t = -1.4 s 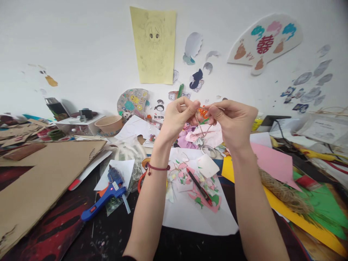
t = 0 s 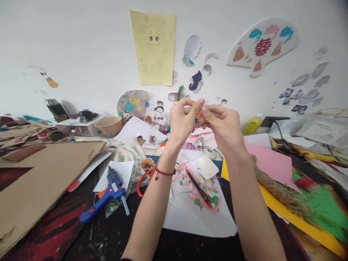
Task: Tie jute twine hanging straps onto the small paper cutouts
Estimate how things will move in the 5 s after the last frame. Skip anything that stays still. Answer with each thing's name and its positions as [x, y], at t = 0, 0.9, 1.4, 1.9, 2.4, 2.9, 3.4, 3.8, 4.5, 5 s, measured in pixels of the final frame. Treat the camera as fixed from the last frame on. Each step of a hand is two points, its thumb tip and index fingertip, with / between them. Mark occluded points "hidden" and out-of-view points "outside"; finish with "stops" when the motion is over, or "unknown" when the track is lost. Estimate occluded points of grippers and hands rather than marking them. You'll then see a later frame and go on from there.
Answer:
short piece of jute twine: [201, 122] [203, 123] [207, 120] [212, 116] [210, 114] [212, 113] [214, 113] [213, 114] [213, 113] [210, 116]
left hand: [210, 96]/[197, 111] [205, 94]/[200, 108] [218, 104]/[205, 113] [213, 106]/[207, 113] [215, 100]/[211, 108] [218, 103]/[210, 111] [222, 105]/[213, 114] [222, 103]/[211, 112] [220, 104]/[212, 115] [214, 105]/[209, 112]
right hand: [200, 108]/[199, 113] [206, 111]/[207, 114] [207, 107]/[207, 110] [218, 102]/[222, 98] [211, 103]/[223, 86] [214, 105]/[223, 92] [215, 104]/[222, 99] [216, 104]/[221, 100] [217, 106]/[220, 95] [210, 108]/[211, 110]

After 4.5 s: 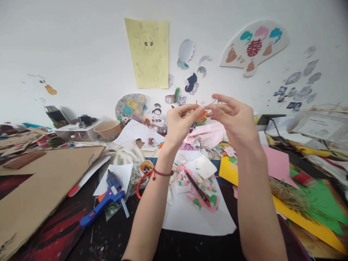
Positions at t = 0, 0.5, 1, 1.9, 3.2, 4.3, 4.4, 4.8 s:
short piece of jute twine: [206, 115] [202, 117] [200, 121] [202, 122] [200, 122] [203, 119] [203, 119] [204, 117]
left hand: [210, 106]/[204, 116] [206, 107]/[202, 113] [204, 106]/[201, 112] [205, 111]/[207, 110] [205, 111]/[202, 110] [204, 107]/[201, 113] [203, 106]/[201, 111] [203, 102]/[200, 106]
right hand: [209, 107]/[211, 97] [202, 109]/[204, 111] [198, 115]/[200, 116] [198, 115]/[196, 117] [199, 114]/[197, 117] [201, 108]/[201, 112] [201, 107]/[202, 109] [204, 102]/[205, 104]

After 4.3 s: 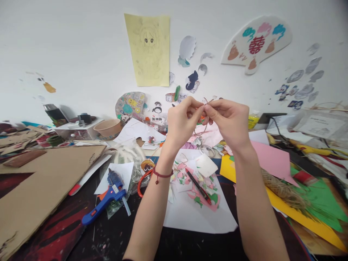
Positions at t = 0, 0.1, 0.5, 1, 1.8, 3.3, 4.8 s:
short piece of jute twine: [205, 117] [206, 117] [207, 115] [206, 113] [206, 111] [210, 110] [207, 116]
left hand: [207, 106]/[203, 112] [206, 104]/[203, 109] [206, 100]/[202, 104] [208, 97]/[202, 104] [206, 93]/[200, 103] [212, 100]/[207, 106] [211, 108]/[204, 111]
right hand: [203, 107]/[203, 110] [204, 105]/[204, 108] [207, 100]/[207, 102] [212, 95]/[211, 103] [214, 91]/[213, 105] [216, 94]/[212, 99] [208, 106]/[216, 83]

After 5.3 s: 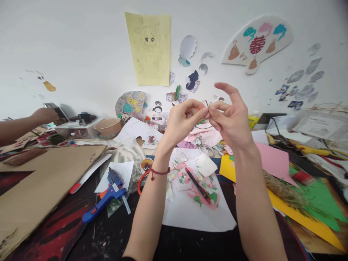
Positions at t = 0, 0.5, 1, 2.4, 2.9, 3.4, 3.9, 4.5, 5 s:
short piece of jute twine: [208, 116] [207, 117] [208, 118] [214, 122] [213, 121] [208, 118] [210, 121] [212, 118] [214, 117]
left hand: [214, 109]/[205, 114] [211, 113]/[207, 106] [213, 108]/[209, 109] [222, 116]/[210, 116] [211, 111]/[207, 114] [205, 110]/[208, 113] [213, 117]/[207, 120] [214, 100]/[207, 110] [207, 99]/[206, 106]
right hand: [208, 108]/[216, 86] [210, 111]/[218, 85] [209, 104]/[224, 82] [214, 108]/[226, 92] [215, 105]/[225, 91] [208, 106]/[218, 93] [211, 108]/[226, 95] [218, 97]/[237, 87] [228, 101]/[236, 93]

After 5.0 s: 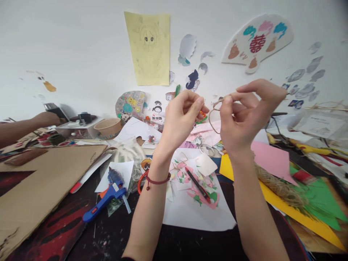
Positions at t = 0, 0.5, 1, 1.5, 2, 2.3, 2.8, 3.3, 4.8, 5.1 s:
short piece of jute twine: [214, 116] [213, 116] [211, 116] [209, 117] [211, 115] [212, 115] [211, 114] [214, 111] [222, 115] [220, 116]
left hand: [207, 98]/[206, 105] [217, 104]/[215, 109] [215, 110]/[213, 107] [214, 110]/[212, 110] [218, 107]/[210, 109] [211, 103]/[210, 110] [207, 100]/[206, 109] [210, 97]/[208, 106] [234, 97]/[222, 112] [234, 99]/[218, 115]
right hand: [227, 100]/[236, 92] [223, 99]/[238, 91] [219, 103]/[228, 95] [216, 107]/[223, 98] [219, 105]/[230, 96] [217, 105]/[230, 97] [218, 104]/[234, 99] [225, 102]/[245, 94] [226, 101]/[250, 92] [223, 102]/[247, 93]

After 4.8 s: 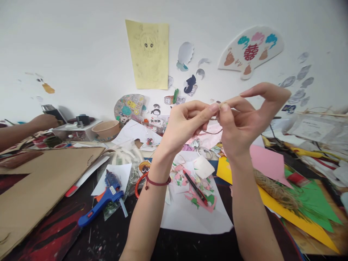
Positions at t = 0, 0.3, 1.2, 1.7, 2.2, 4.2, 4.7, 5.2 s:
short piece of jute twine: [216, 120] [214, 120] [211, 121] [210, 122] [208, 122] [214, 110] [215, 112] [217, 108]
left hand: [227, 104]/[217, 117] [226, 105]/[213, 119] [222, 110]/[210, 120] [220, 120]/[213, 120] [206, 119]/[209, 122] [217, 91]/[216, 115] [215, 93]/[209, 112] [212, 100]/[209, 114]
right hand: [220, 106]/[241, 99] [217, 108]/[238, 100] [212, 111]/[232, 99] [210, 111]/[228, 102] [207, 112]/[224, 102] unknown

